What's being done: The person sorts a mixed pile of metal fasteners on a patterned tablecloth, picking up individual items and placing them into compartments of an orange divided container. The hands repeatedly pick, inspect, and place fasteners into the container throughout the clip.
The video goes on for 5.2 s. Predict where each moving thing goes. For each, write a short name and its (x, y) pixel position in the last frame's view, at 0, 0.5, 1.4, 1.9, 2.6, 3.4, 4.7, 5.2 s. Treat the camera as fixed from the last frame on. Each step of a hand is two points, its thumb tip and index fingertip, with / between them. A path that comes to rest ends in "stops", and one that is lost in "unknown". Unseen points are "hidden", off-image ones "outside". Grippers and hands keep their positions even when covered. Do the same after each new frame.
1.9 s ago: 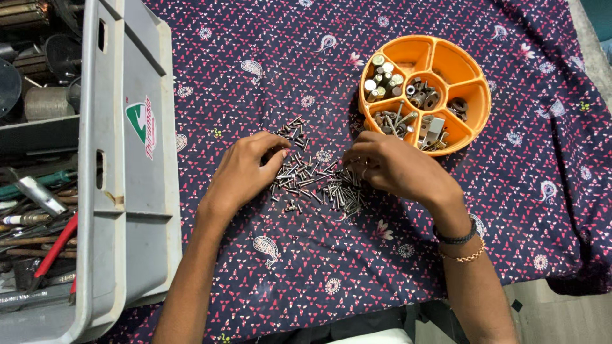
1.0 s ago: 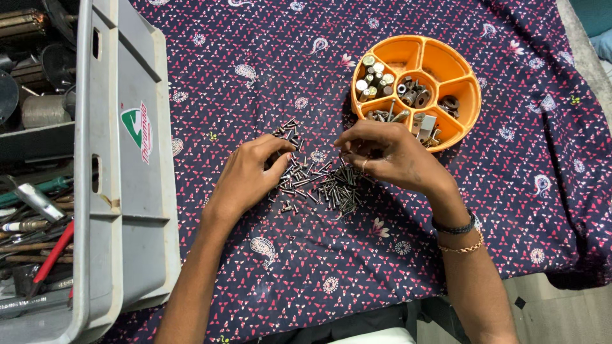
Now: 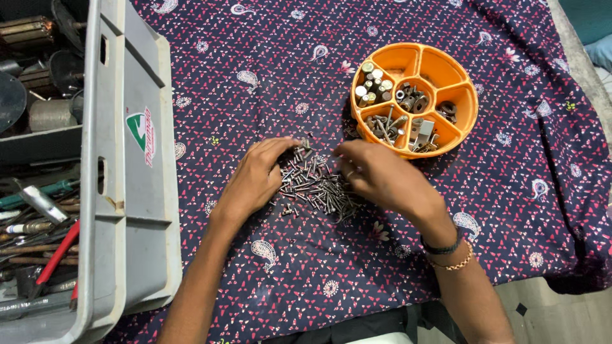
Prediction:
orange divided round container: (414, 99) (414, 99) (414, 99) (414, 99) (417, 100) (420, 145) (389, 121) (383, 108)
left hand: (271, 166)/(294, 142) (259, 147)/(274, 134) (265, 151)/(273, 143) (268, 151)/(276, 143) (271, 151)/(277, 144) (335, 164)/(332, 146) (331, 69)/(338, 50) (280, 157)/(287, 147)
right hand: (344, 172)/(342, 159) (326, 181)/(327, 175) (351, 146)/(354, 136) (454, 88)/(456, 76) (480, 88)/(482, 85) (463, 196)/(456, 212) (383, 158)/(400, 182) (302, 187)/(289, 163)

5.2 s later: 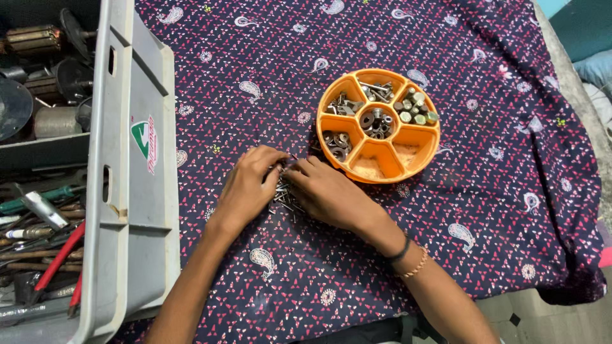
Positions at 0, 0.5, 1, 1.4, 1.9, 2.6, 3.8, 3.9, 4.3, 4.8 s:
small metal screw: hidden hidden hidden hidden (281, 193) (349, 142) (366, 154) stops
small metal screw: hidden hidden hidden hidden hidden hidden (287, 172) (288, 174) (300, 178) (305, 187)
left hand: (276, 166)/(283, 156) (274, 174)/(281, 165) (268, 171)/(272, 162) (276, 204)/(273, 186) (272, 205)/(271, 192) (275, 172)/(274, 167) (280, 176)/(283, 164) (282, 175)/(285, 164) (292, 182)/(296, 173) (299, 180)/(300, 174)
right hand: (298, 195)/(285, 172) (318, 188)/(304, 159) (313, 174)/(301, 143) (317, 214)/(294, 190) (284, 213)/(278, 195) (351, 149)/(354, 140) (297, 218)/(297, 197) (296, 221)/(296, 206) (333, 174)/(333, 168) (397, 122)/(398, 121)

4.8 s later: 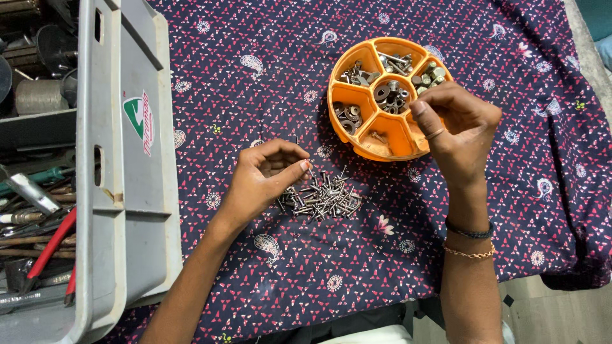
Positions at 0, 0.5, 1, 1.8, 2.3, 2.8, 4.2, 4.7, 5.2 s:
small metal screw: (312, 173) (319, 169) (404, 110) (408, 101) hidden hidden hidden hidden hidden
left hand: (305, 166)/(307, 158) (313, 166)/(316, 161) (293, 181)/(299, 168) (295, 194)/(315, 173) (306, 184)/(312, 173) (300, 186)/(307, 174) (309, 191)/(311, 180) (309, 199)/(307, 184) (309, 187)/(307, 181)
right hand: (416, 104)/(417, 103) (324, 177)/(320, 164) (410, 113)/(414, 107) (414, 110)/(417, 98) (370, 154)/(368, 151) (377, 154)/(367, 153) (359, 156)/(349, 154) (348, 193)/(333, 178) (378, 160)/(366, 146)

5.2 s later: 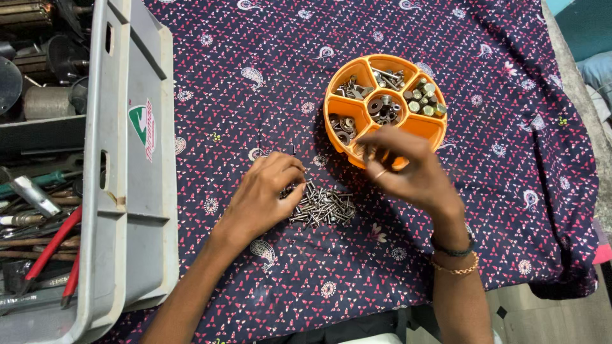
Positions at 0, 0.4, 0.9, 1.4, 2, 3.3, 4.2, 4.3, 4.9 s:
small metal screw: hidden hidden hidden hidden (341, 199) (393, 135) hidden hidden hidden
long metal screw: hidden hidden hidden hidden hidden hidden hidden (317, 200) (392, 126)
left hand: (303, 186)/(301, 180) (313, 180)/(313, 175) (304, 187)/(317, 170) (297, 188)/(307, 181) (304, 182)/(306, 175) (321, 216)/(316, 196) (303, 175)/(305, 170) (304, 177)/(306, 171) (313, 182)/(315, 177)
right hand: (369, 160)/(358, 147) (386, 145)/(387, 132) (375, 147)/(374, 144) (337, 192)/(330, 182) (349, 209)/(345, 197) (401, 131)/(403, 127) (321, 217)/(317, 198) (323, 211)/(320, 197) (407, 135)/(408, 132)

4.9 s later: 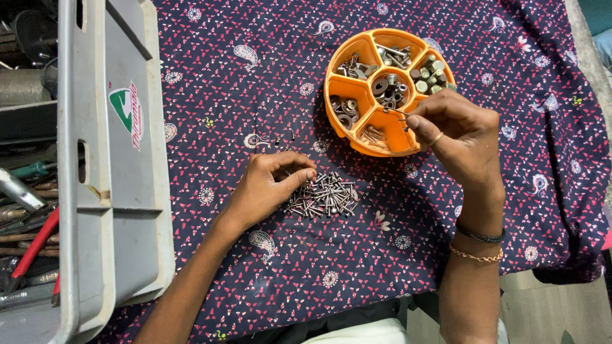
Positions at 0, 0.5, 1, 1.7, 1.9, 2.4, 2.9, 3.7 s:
thin silver screw: (317, 174) (323, 173) (327, 169) (330, 148) hidden hidden hidden hidden
small bunch of metal screws: hidden hidden hidden (338, 205) (318, 197) (338, 179) (388, 131) (367, 142)
left hand: (310, 173)/(312, 167) (316, 172)/(319, 168) (318, 172)/(320, 166) (323, 152)/(322, 142) (293, 168)/(292, 161) (296, 182)/(298, 174) (292, 179)/(295, 170) (251, 151)/(251, 147)
right hand: (412, 122)/(413, 118) (386, 133)/(388, 122) (361, 154)/(358, 145) (326, 231)/(341, 183) (312, 217)/(315, 183) (343, 184)/(335, 178) (401, 121)/(395, 113) (282, 221)/(278, 186)

